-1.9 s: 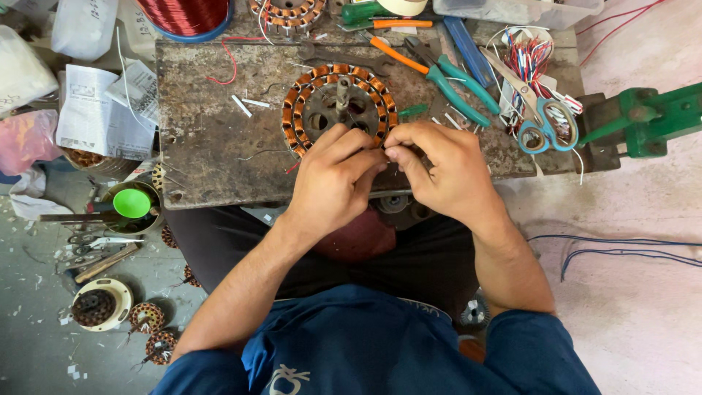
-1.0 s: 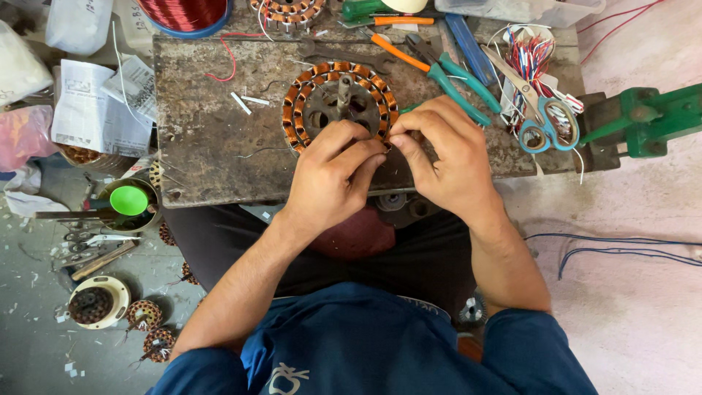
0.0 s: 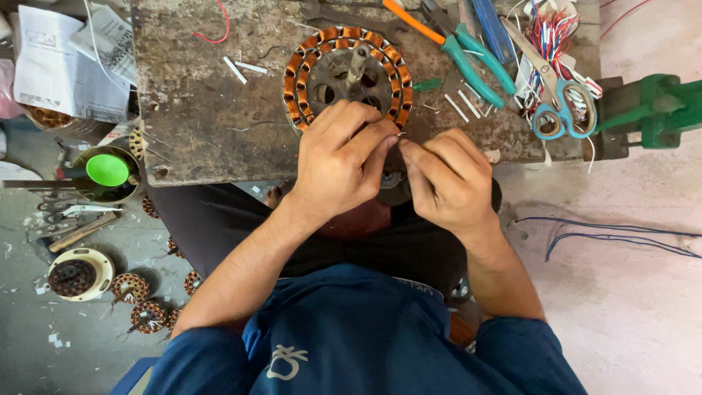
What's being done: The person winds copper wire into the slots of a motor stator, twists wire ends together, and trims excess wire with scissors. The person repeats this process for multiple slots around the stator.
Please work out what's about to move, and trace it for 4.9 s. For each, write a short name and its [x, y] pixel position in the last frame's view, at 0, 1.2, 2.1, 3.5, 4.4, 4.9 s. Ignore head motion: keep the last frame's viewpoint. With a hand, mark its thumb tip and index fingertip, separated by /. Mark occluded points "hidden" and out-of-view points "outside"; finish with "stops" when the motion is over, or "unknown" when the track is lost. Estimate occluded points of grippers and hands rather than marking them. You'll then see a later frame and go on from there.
left hand: [394, 139]/[392, 131] [391, 150]/[395, 137] [393, 146]/[392, 138] [392, 147]/[400, 133] [390, 154]/[397, 141] [389, 157]/[397, 143]
right hand: [408, 152]/[407, 145] [413, 146]/[420, 139] [410, 130]/[412, 121] [409, 144]/[416, 135] [408, 162]/[416, 156] [417, 150]/[423, 145]

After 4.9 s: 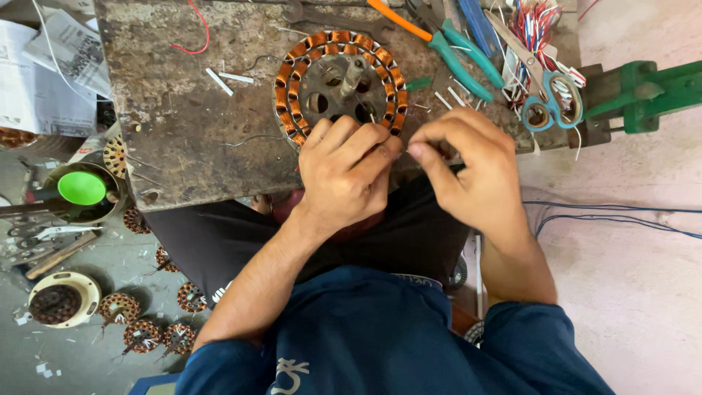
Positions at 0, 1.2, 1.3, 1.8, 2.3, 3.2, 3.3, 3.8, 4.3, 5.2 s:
left hand: [389, 159]/[398, 145] [387, 156]/[398, 146] [392, 154]/[398, 146] [396, 150]/[400, 140] [402, 150]/[403, 142] [397, 153]/[399, 142] [397, 151]/[398, 142] [399, 156]/[398, 146] stops
right hand: [416, 149]/[422, 144] [415, 141]/[422, 137] [409, 141]/[414, 135] [412, 152]/[420, 146] [418, 136]/[421, 128] [417, 161]/[412, 149] [418, 163]/[412, 147] [411, 146]/[417, 137] [414, 146]/[420, 140] [411, 142]/[414, 134]

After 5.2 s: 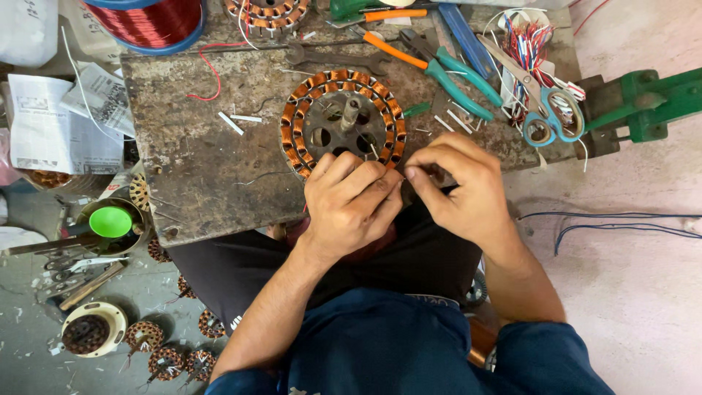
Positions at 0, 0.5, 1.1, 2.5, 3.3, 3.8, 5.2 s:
blue-handled scissors: [535, 91] [535, 91] [535, 91] [474, 251] [441, 259] [440, 258] [603, 128]
copper-wound stator with shaft: [342, 126] [342, 126] [342, 126] [342, 126] [342, 126] [342, 126] [361, 138]
left hand: [400, 185]/[399, 176] [399, 186]/[399, 175] [396, 189]/[397, 181] [399, 168]/[399, 159] [396, 168]/[394, 159] [389, 167]/[390, 160] [389, 177]/[393, 166]
right hand: [410, 170]/[413, 163] [408, 182]/[412, 173] [419, 164]/[422, 158] [533, 295]/[482, 293] [503, 290]/[449, 305] [510, 281]/[485, 308] [417, 175]/[407, 164]

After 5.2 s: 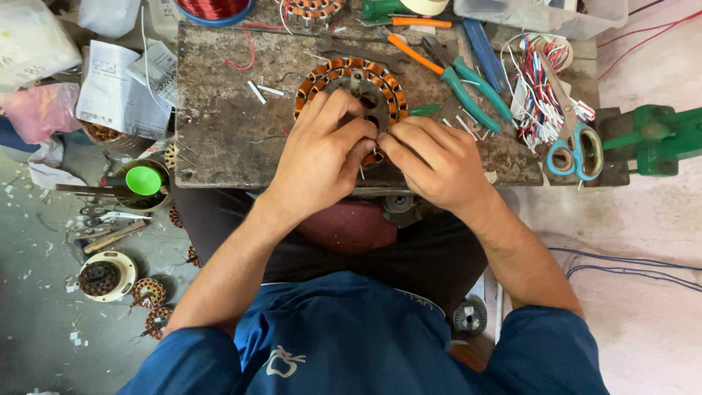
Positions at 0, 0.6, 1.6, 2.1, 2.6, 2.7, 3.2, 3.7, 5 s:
copper-wound stator with shaft: [351, 112] [353, 122] [357, 128] stops
short red wire: [252, 54] [252, 54] [260, 52] [264, 51] [327, 144] [347, 173] [403, 342] [407, 339] [418, 356]
red lead wire: hidden [346, 140] [363, 101] stops
left hand: [369, 149]/[372, 137] [345, 154]/[334, 133] [330, 62]/[319, 48] [251, 60]/[250, 48] [258, 73]/[238, 86] [308, 201]/[292, 196] [388, 334]/[388, 316] [375, 300]/[380, 278] [376, 163]/[368, 158]
right hand: [395, 154]/[385, 137] [388, 135]/[393, 135] [401, 159]/[409, 149] [398, 218]/[403, 212] [403, 233]/[411, 226] [416, 255]/[427, 234] [453, 369]/[452, 368] [395, 321]/[396, 318] [383, 143]/[384, 141]

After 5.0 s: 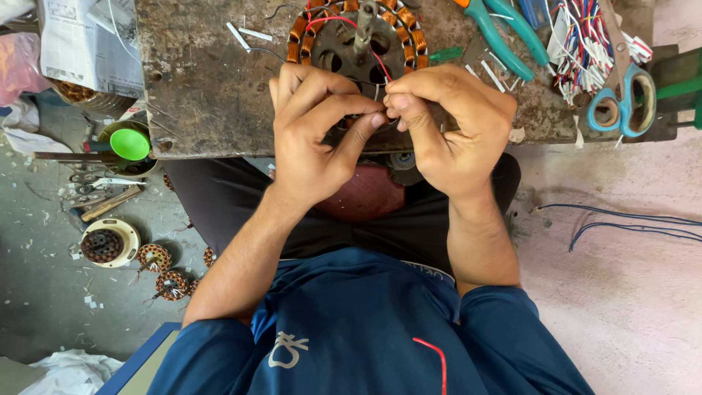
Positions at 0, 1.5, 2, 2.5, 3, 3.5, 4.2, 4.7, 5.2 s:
short red wire: [442, 355] [403, 366] [402, 269] [402, 225] [365, 249] [324, 276] [285, 95] [293, 109] [290, 113]
left hand: [385, 117]/[376, 110] [341, 142]/[321, 124] [388, 224]/[396, 204] [369, 228]/[379, 217] [357, 217]/[360, 209] [369, 215]/[377, 187] [372, 117]/[375, 104] [379, 134]/[389, 119] [386, 124]/[389, 108]
right hand: [395, 88]/[397, 87] outside [393, 200]/[400, 194] [387, 227]/[399, 210] [388, 226]/[391, 225] [370, 214]/[367, 204] [399, 129]/[388, 120] [398, 158]/[386, 132] [410, 127]/[397, 109]

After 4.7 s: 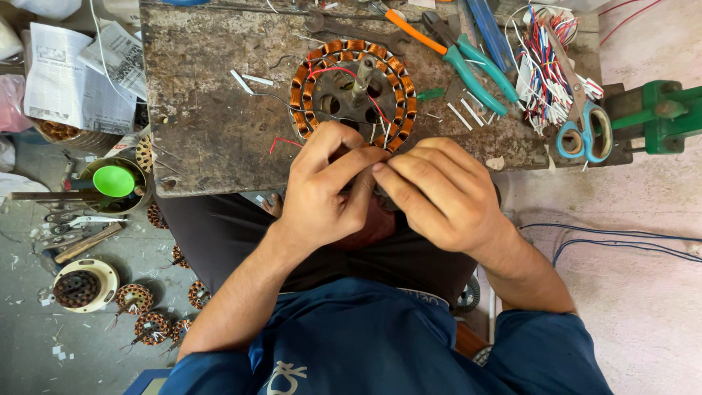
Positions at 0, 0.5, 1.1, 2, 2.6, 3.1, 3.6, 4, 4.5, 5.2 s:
left hand: [372, 166]/[382, 153] [378, 156]/[381, 143] [370, 152]/[373, 146] [386, 163]/[382, 154] [386, 164]/[388, 153] [387, 164]/[385, 153] [382, 162]/[381, 152] stops
right hand: [392, 188]/[382, 166] [401, 159]/[390, 146] [389, 148]/[393, 142] [401, 157]/[404, 149] [412, 176]/[400, 160] [404, 174]/[407, 164] [404, 161]/[407, 154] [407, 170]/[397, 159] [398, 171]/[400, 159] [415, 166]/[405, 150]

